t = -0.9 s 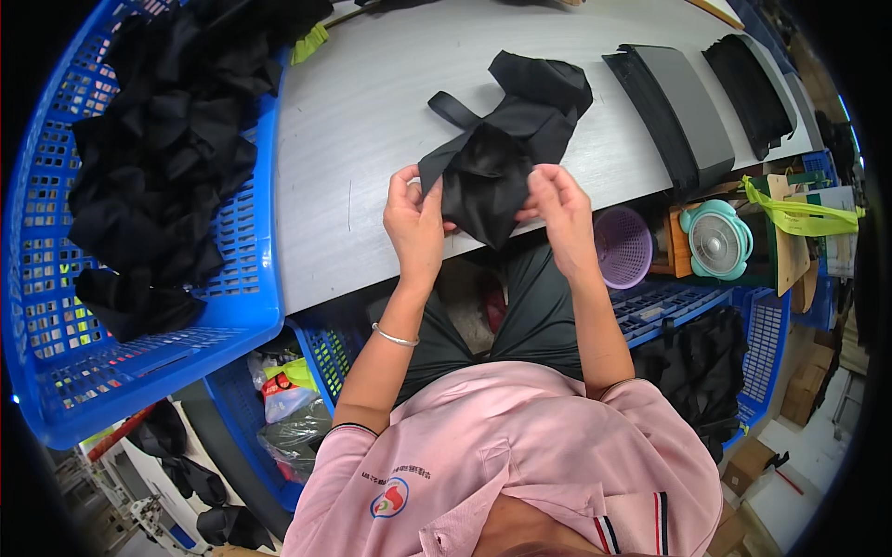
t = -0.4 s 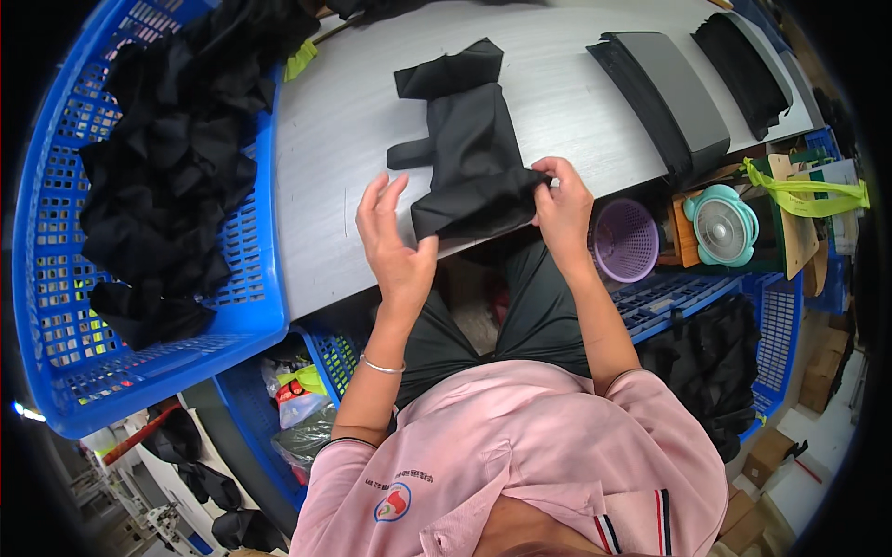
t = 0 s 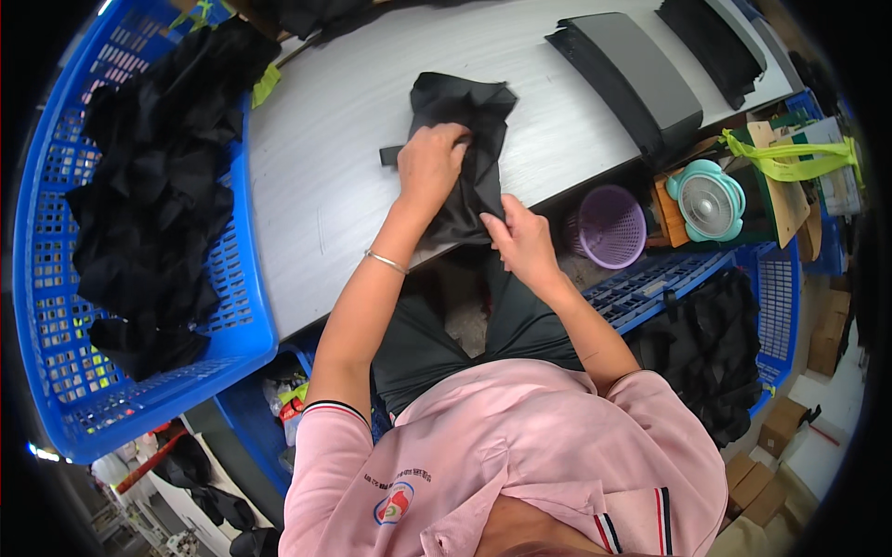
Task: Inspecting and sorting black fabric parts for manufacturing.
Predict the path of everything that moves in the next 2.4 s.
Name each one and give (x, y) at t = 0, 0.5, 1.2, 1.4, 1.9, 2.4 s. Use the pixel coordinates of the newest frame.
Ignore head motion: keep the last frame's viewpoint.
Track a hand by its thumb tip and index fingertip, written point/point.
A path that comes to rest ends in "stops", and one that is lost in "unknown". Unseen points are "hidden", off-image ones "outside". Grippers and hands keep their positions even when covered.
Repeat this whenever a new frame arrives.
black sewn fabric piece with loop: (468, 156) (488, 145) (488, 145) (488, 145) (457, 119) (500, 124)
long gray and black flat panel: (644, 67) (644, 61) (567, 247) (557, 267) (526, 280) (521, 205)
left hand: (465, 141)/(464, 133) (473, 134)/(455, 98) (571, 261)/(581, 222) (577, 263)/(576, 243) (405, 192)/(411, 180) (482, 210)/(494, 180)
right hand: (483, 219)/(494, 216) (641, 93)/(648, 83) (596, 304)/(594, 295) (611, 301)/(627, 282) (571, 300)/(541, 270) (551, 279)/(549, 247)

